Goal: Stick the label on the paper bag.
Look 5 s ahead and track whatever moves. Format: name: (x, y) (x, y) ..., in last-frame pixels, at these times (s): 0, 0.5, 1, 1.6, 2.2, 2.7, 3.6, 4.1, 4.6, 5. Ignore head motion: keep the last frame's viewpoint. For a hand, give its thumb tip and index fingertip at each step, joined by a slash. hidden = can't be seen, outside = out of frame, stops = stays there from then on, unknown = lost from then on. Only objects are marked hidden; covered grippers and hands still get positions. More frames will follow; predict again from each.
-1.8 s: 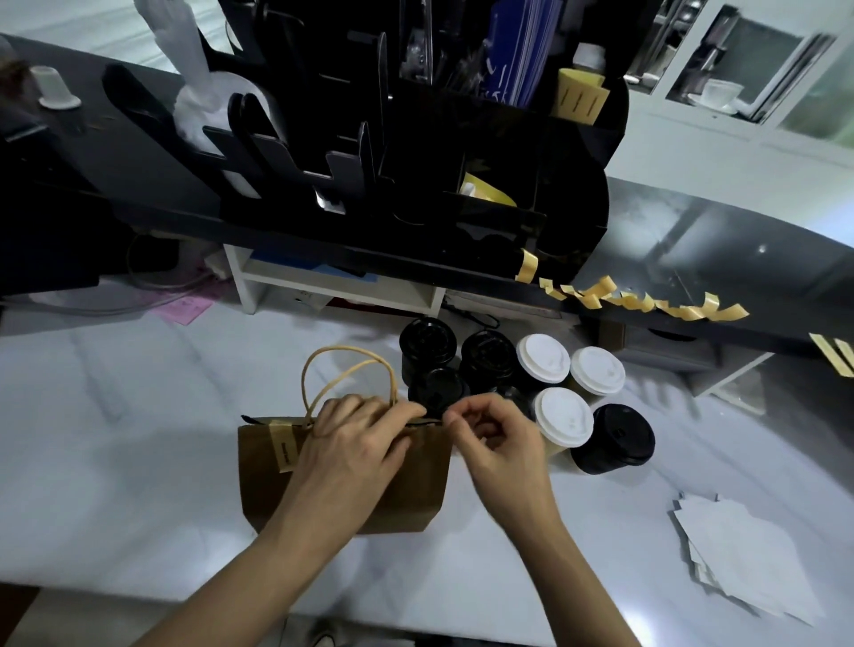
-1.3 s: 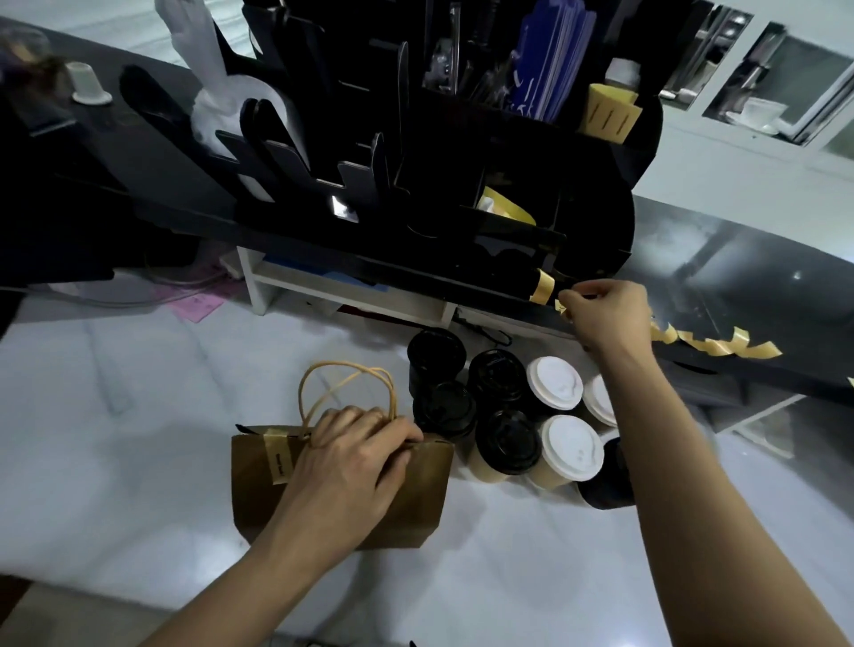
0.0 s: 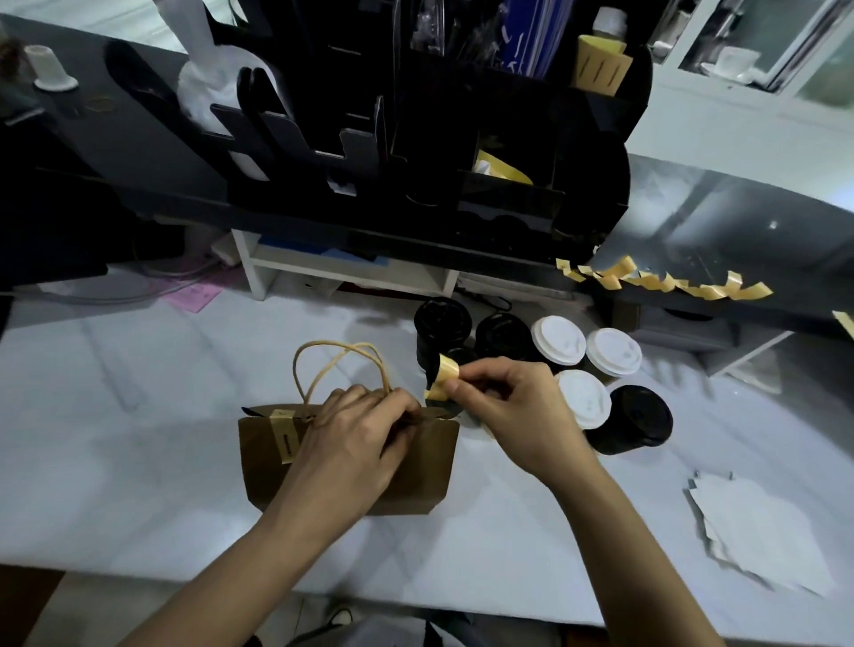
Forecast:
brown paper bag with handles: (347, 460) (345, 465) (347, 466) (346, 466) (348, 466) (347, 467) (349, 472) (345, 471) (343, 458) (383, 462)
yellow sticker label: (443, 378) (440, 380) (432, 405) (428, 432) (438, 431) (431, 431) (428, 438) (429, 436) (428, 392) (482, 396)
left hand: (411, 432)/(418, 419) (411, 425)/(422, 385) (412, 413)/(420, 403) (417, 416)/(434, 404) (439, 415)/(429, 418) (426, 430)/(436, 407) (257, 435)/(242, 390) (249, 471)/(255, 465) (262, 482)/(248, 414) (293, 478)/(283, 395)
right hand: (449, 384)/(445, 384) (443, 394)/(439, 391) (436, 423)/(431, 410) (440, 453)/(433, 444) (441, 444)/(464, 418) (431, 440)/(431, 418) (422, 460)/(455, 403) (415, 502)/(427, 457) (410, 501)/(455, 431) (452, 522)/(514, 441)

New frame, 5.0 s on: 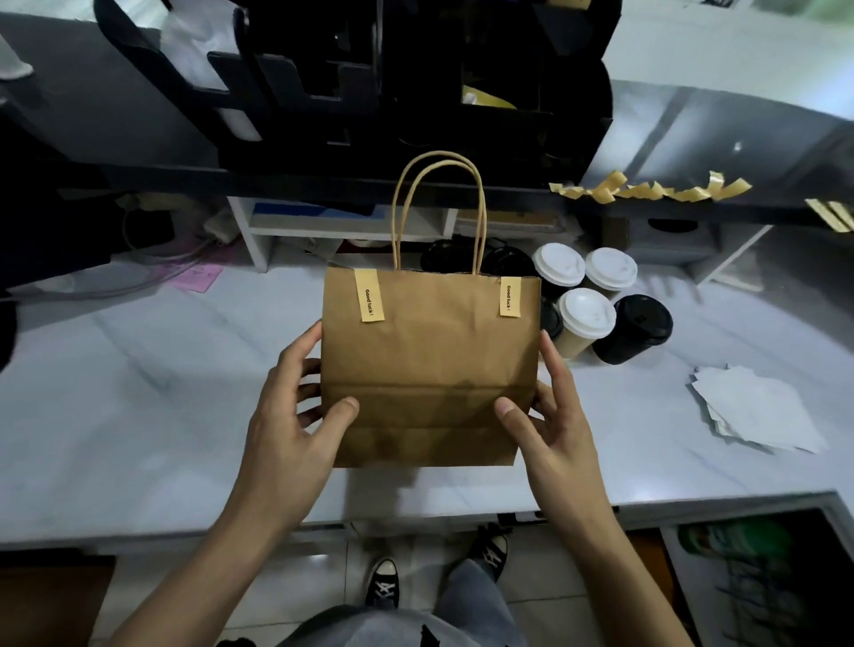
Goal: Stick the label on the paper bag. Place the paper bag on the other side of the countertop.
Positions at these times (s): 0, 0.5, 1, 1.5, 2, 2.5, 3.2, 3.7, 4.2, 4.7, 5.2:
brown paper bag with handles: (430, 370) (545, 410) (778, 564) outside outside hidden hidden hidden hidden hidden hidden
yellow sticker label: (510, 296) (651, 352) outside outside hidden hidden hidden hidden hidden hidden hidden
left hand: (349, 400)/(327, 325) (458, 420)/(457, 341) (638, 526)/(667, 436) outside outside unknown
right hand: (502, 405)/(542, 333) (624, 461)/(687, 404) outside outside unknown

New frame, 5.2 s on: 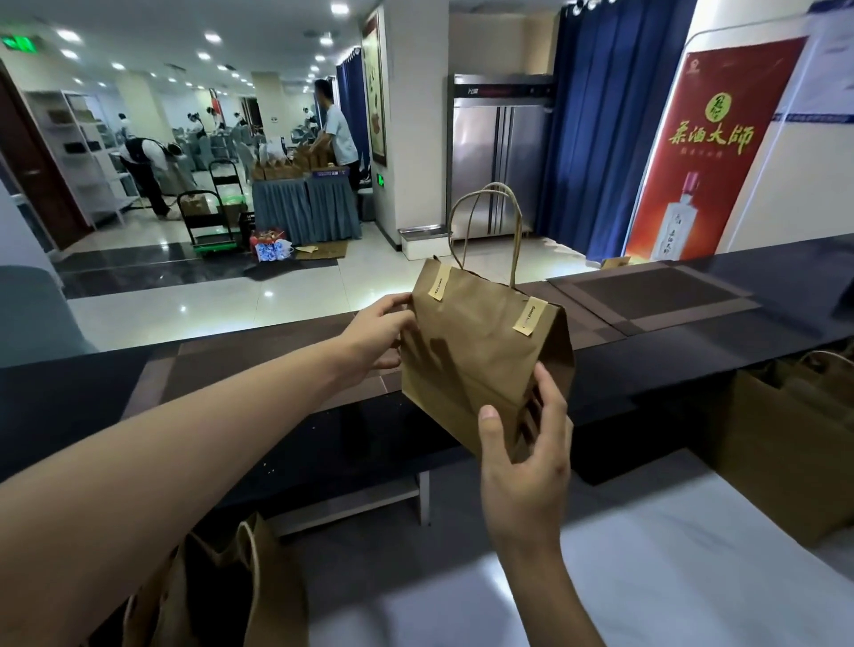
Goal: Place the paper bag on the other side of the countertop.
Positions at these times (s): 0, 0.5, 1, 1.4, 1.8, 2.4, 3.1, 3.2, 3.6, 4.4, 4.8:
brown paper bag with handles: (483, 354) (474, 336) (473, 310) (467, 294) (465, 286) (462, 284) (461, 291) (461, 291) (463, 292) (453, 308) (453, 308)
yellow sticker label: (530, 316) (503, 307) (486, 283) (475, 264) (472, 255) (470, 254) (467, 259) stops
brown woven placemat: (567, 317) (567, 317) (567, 317) (567, 317) (567, 317) (520, 317) (520, 321) (520, 320) (520, 322) (429, 346) (429, 346)
left hand: (411, 324)/(421, 298) (416, 307)/(425, 285) (427, 303)/(437, 303) (429, 295)/(448, 297) (433, 288)/(447, 287) (432, 349)/(432, 365) (445, 371)/(437, 370) (444, 373)/(436, 372) (446, 375)/(436, 370) (385, 362)/(382, 343) (299, 370)/(295, 343)
right hand: (489, 411)/(536, 364) (468, 381)/(500, 344) (453, 350)/(479, 322) (459, 318)/(472, 302) (457, 307)/(470, 292) (460, 311)/(475, 296) (455, 321)/(471, 304) (455, 321)/(471, 305) (460, 321)/(477, 306) (430, 330)/(439, 315) (354, 335)/(366, 317)

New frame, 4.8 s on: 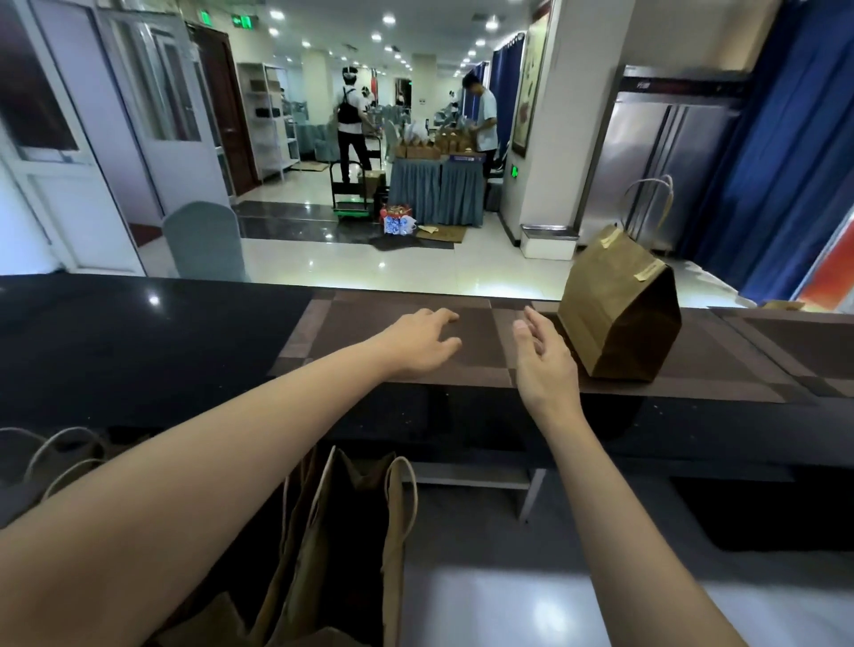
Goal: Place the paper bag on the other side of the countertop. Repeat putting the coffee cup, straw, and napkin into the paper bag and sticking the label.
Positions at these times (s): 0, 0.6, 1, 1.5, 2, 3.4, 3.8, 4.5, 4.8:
brown paper bag with handles: (350, 554) (350, 554) (350, 554) (350, 554) (350, 554) (386, 564) (391, 600) (394, 643) outside
left hand: (459, 338)/(455, 312) (292, 347)/(293, 315) (71, 411)/(82, 364) outside/(45, 516) outside/(232, 617) outside/(357, 646) outside outside outside
right hand: (521, 318)/(529, 303) (364, 306)/(375, 289) (188, 351)/(212, 321) (170, 480)/(197, 428) (405, 568)/(383, 569) (411, 489)/(410, 499) (436, 530)/(408, 533) (467, 581)/(423, 554) (449, 640)/(396, 611)

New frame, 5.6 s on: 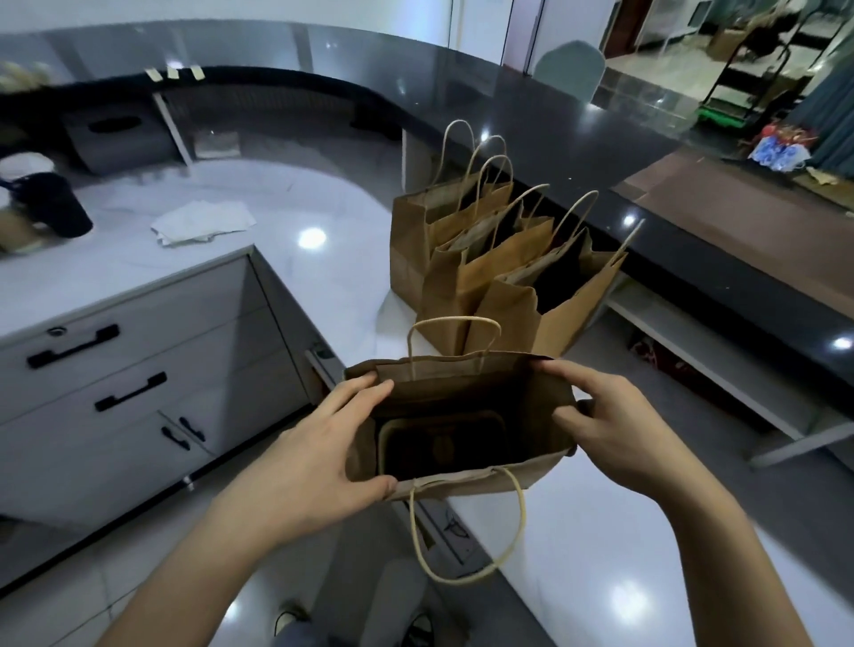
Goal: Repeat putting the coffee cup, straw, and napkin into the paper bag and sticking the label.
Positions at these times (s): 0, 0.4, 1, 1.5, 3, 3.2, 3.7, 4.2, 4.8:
brown paper bag with handles: (458, 424) (346, 391) (81, 363) outside outside outside outside outside outside
left hand: (405, 480)/(395, 369) (278, 447)/(263, 340) outside outside outside outside outside outside outside
right hand: (565, 410)/(526, 364) (448, 362)/(414, 317) (188, 318)/(140, 281) (7, 305)/outside outside outside outside outside outside

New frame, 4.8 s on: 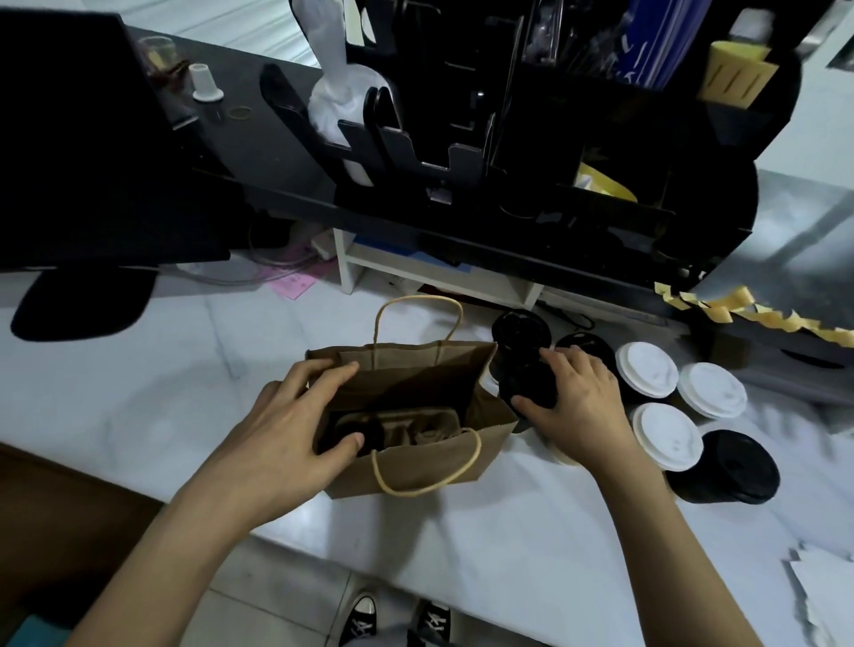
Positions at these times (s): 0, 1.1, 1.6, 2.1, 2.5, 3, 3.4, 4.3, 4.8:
brown paper bag with handles: (411, 418) (406, 414) (401, 419) (387, 427) (389, 421) (393, 417) (392, 412) (406, 403) (408, 399)
black coffee cup with black lid: (524, 386) (533, 371) (504, 335) (394, 401) (350, 419) (343, 429) (342, 428) (354, 415) (354, 415)
left hand: (359, 433)/(354, 354) (370, 445)/(349, 350) (373, 446)/(335, 337) (374, 467)/(331, 339) (370, 470)/(326, 339) (372, 464)/(326, 337) (371, 460)/(328, 334) (380, 443)/(346, 332) (383, 450)/(359, 335)
right hand: (517, 393)/(545, 347) (520, 395)/(559, 328) (534, 359)/(563, 277) (396, 446)/(389, 349) (365, 460)/(343, 387) (364, 454)/(328, 399) (364, 451)/(327, 394) (473, 367)/(462, 356) (509, 350)/(526, 314)

